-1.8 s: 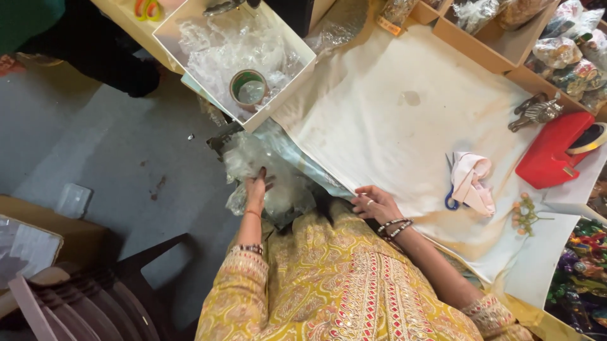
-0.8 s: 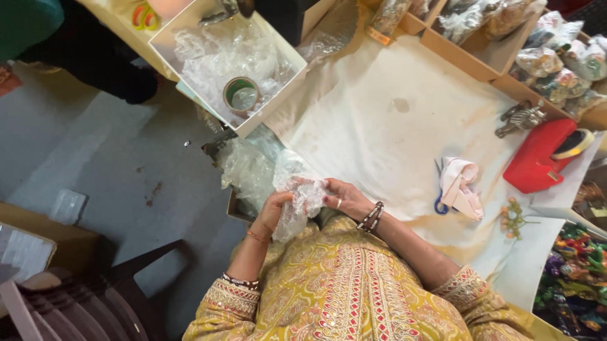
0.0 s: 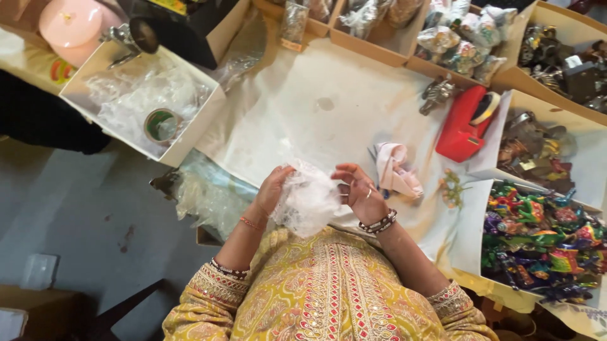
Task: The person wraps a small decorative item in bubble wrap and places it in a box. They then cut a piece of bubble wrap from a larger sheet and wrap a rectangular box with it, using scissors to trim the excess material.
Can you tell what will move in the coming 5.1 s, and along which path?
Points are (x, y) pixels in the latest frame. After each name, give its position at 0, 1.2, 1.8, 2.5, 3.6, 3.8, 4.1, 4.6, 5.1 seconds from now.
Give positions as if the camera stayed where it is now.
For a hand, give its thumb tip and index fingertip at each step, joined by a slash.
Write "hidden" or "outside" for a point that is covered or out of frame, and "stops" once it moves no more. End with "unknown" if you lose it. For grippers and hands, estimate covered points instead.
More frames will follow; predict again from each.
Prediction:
clear bubble wrap sheet: (307, 199) (388, 188) (366, 181) (353, 173) (348, 166) (356, 173) (351, 168) (354, 165) (349, 164)
left hand: (293, 167)/(304, 168) (400, 185)/(397, 168) (363, 155)/(358, 152) (348, 152)/(343, 154) (338, 139)/(343, 132) (353, 163)/(365, 159) (347, 154)/(352, 143) (339, 134)/(342, 138) (350, 138)/(352, 141)
right hand: (362, 183)/(339, 168) (397, 184)/(402, 165) (385, 170)/(387, 166) (377, 154)/(381, 151) (366, 163)/(373, 147) (384, 156)/(363, 141) (375, 157)/(369, 155) (386, 155)/(386, 145) (363, 165)/(360, 158)

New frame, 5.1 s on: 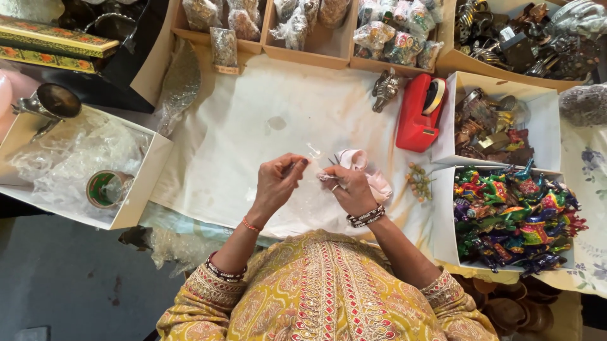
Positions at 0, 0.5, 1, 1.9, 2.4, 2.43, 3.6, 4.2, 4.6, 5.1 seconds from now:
clear bubble wrap sheet: (311, 185) (309, 189) (320, 192) (327, 200) (311, 199) (307, 197) (312, 194) (308, 185) (309, 186) (300, 171)
left hand: (305, 161)/(308, 162) (298, 173)/(295, 179) (281, 180)/(271, 181) (317, 192)/(321, 184) (270, 176)/(272, 173) (259, 174)/(261, 171) (302, 171)/(305, 170) (293, 153)/(295, 158) (300, 163)/(301, 164) (310, 175)/(313, 175)
right hand: (326, 182)/(321, 175) (332, 175)/(329, 172) (374, 149)/(367, 159) (356, 157)/(349, 164) (367, 156)/(359, 161) (367, 155)/(360, 161) (346, 167)/(335, 173) (342, 175)/(336, 175) (330, 181)/(332, 170) (328, 173)/(321, 159)

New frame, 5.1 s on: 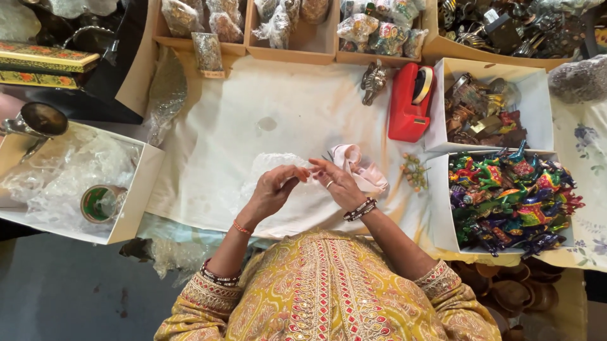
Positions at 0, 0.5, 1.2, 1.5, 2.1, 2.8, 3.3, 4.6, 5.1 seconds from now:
clear bubble wrap sheet: (289, 175) (294, 177) (298, 184) (296, 192) (294, 190) (298, 185) (288, 181) (283, 184) (282, 185)
pale pink cloth: (358, 168) (358, 168) (358, 168) (358, 168) (358, 168) (358, 168) (351, 154) (354, 156) (369, 143)
left hand: (299, 179)/(302, 178) (294, 181)/(295, 184) (299, 193)/(297, 183) (304, 197)/(303, 189) (289, 179)/(295, 180) (301, 182)/(304, 187) (286, 169)/(295, 183) (279, 169)/(284, 177) (278, 169)/(282, 178)
right hand: (318, 174)/(310, 162) (318, 182)/(312, 168) (318, 187)/(325, 182) (317, 187)/(319, 181) (316, 185)/(316, 170) (332, 177)/(333, 172) (360, 166)/(368, 153) (360, 178)/(364, 157) (369, 156)/(381, 140)

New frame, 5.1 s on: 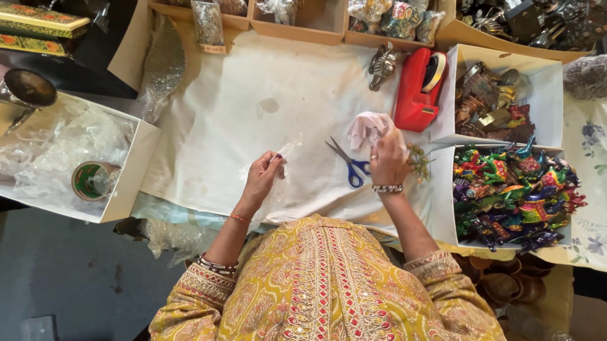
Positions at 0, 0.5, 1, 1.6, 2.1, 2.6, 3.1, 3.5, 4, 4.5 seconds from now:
clear bubble wrap sheet: (283, 172) (285, 172) (285, 178) (289, 186) (284, 188) (278, 180) (296, 168) (313, 171) (295, 173) (286, 182)
blue-handled scissors: (351, 165) (348, 170) (314, 186) (304, 181) (309, 179) (331, 174) (336, 177) (343, 181) stops
left hand: (280, 156)/(283, 165) (283, 156)/(288, 165) (281, 155)/(286, 164) (288, 162)/(292, 171) (285, 162)/(288, 170) (267, 148)/(266, 158) (274, 146)/(273, 156) (306, 181)/(302, 172) (279, 157)/(284, 160) (274, 157)/(278, 162)
right hand: (374, 146)/(387, 130) (349, 186)/(359, 170) (323, 202)/(315, 186) (314, 196)/(305, 184) (322, 192)/(313, 178) (347, 178)/(346, 168) (317, 164)/(318, 157) (338, 144)/(331, 151) (315, 174)/(312, 174) (307, 185)/(308, 165)

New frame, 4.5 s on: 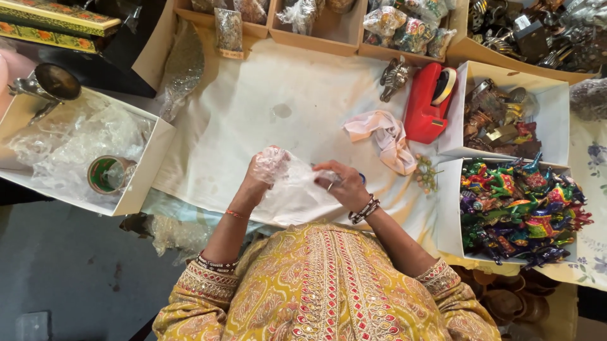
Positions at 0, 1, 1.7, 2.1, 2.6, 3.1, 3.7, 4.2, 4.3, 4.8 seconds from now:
clear bubble wrap sheet: (294, 182) (292, 179) (300, 186) (285, 188) (288, 178) (290, 182) (296, 178) (288, 171) (279, 171) (259, 180)
blue-handled scissors: (360, 177) (360, 177) (360, 177) (360, 177) (360, 177) (360, 177) (360, 177) (360, 177) (339, 175) (339, 179)
left hand: (284, 157)/(287, 162) (248, 157)/(246, 159) (306, 173)/(306, 169) (275, 161)/(278, 157) (246, 148)/(248, 148) (260, 163)/(258, 135) (304, 161)/(306, 171) (307, 172)/(306, 174) (299, 168)/(297, 173) (292, 165)/(295, 171)
right hand: (315, 186)/(317, 166) (350, 150)/(344, 160) (325, 165)/(319, 174) (321, 190)/(328, 189) (340, 167)/(340, 162) (341, 163)/(340, 166) (326, 176)/(325, 173) (340, 162)/(335, 162) (349, 166)/(351, 165) (349, 193)/(352, 175)

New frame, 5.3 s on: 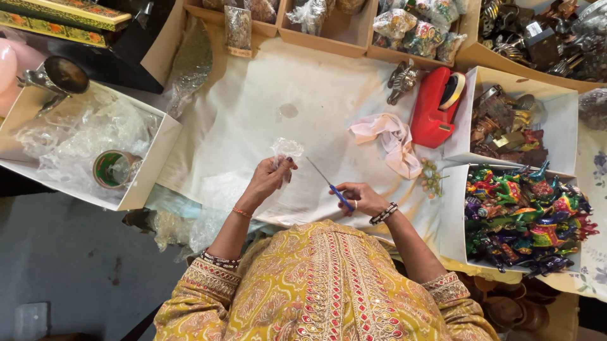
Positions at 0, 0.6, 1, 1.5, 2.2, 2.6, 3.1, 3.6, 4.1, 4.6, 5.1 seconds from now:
clear bubble wrap sheet: (242, 189) (251, 187) (256, 191) (244, 193) (241, 197) (240, 201) (247, 204) (287, 197) (271, 200) (267, 206) (295, 185)
blue-handled scissors: (332, 188) (323, 190) (316, 185) (267, 175) (267, 171) (288, 177) (326, 183) stops
small bubble wrap scrap: hidden hidden hidden hidden hidden (230, 156) (252, 163) (281, 163) (232, 150) outside hidden
left hand: (290, 159)/(294, 171) (304, 179)/(304, 190) (286, 169)/(288, 172) (253, 160)/(258, 163) (247, 155)/(246, 163) (232, 154)/(237, 153) (254, 162)/(255, 151) (283, 162)/(292, 152) (239, 146)/(250, 143) (152, 121)/(166, 114) (281, 191)/(286, 175)
right hand: (343, 201)/(333, 192) (330, 202)/(318, 194) (328, 196)/(316, 188) (295, 179)/(283, 175) (297, 175)/(288, 168) (310, 190)/(314, 176) (347, 194)/(346, 173) (291, 171)/(295, 169) (290, 177)/(293, 178) (294, 180)/(297, 181) (319, 149)/(316, 152)

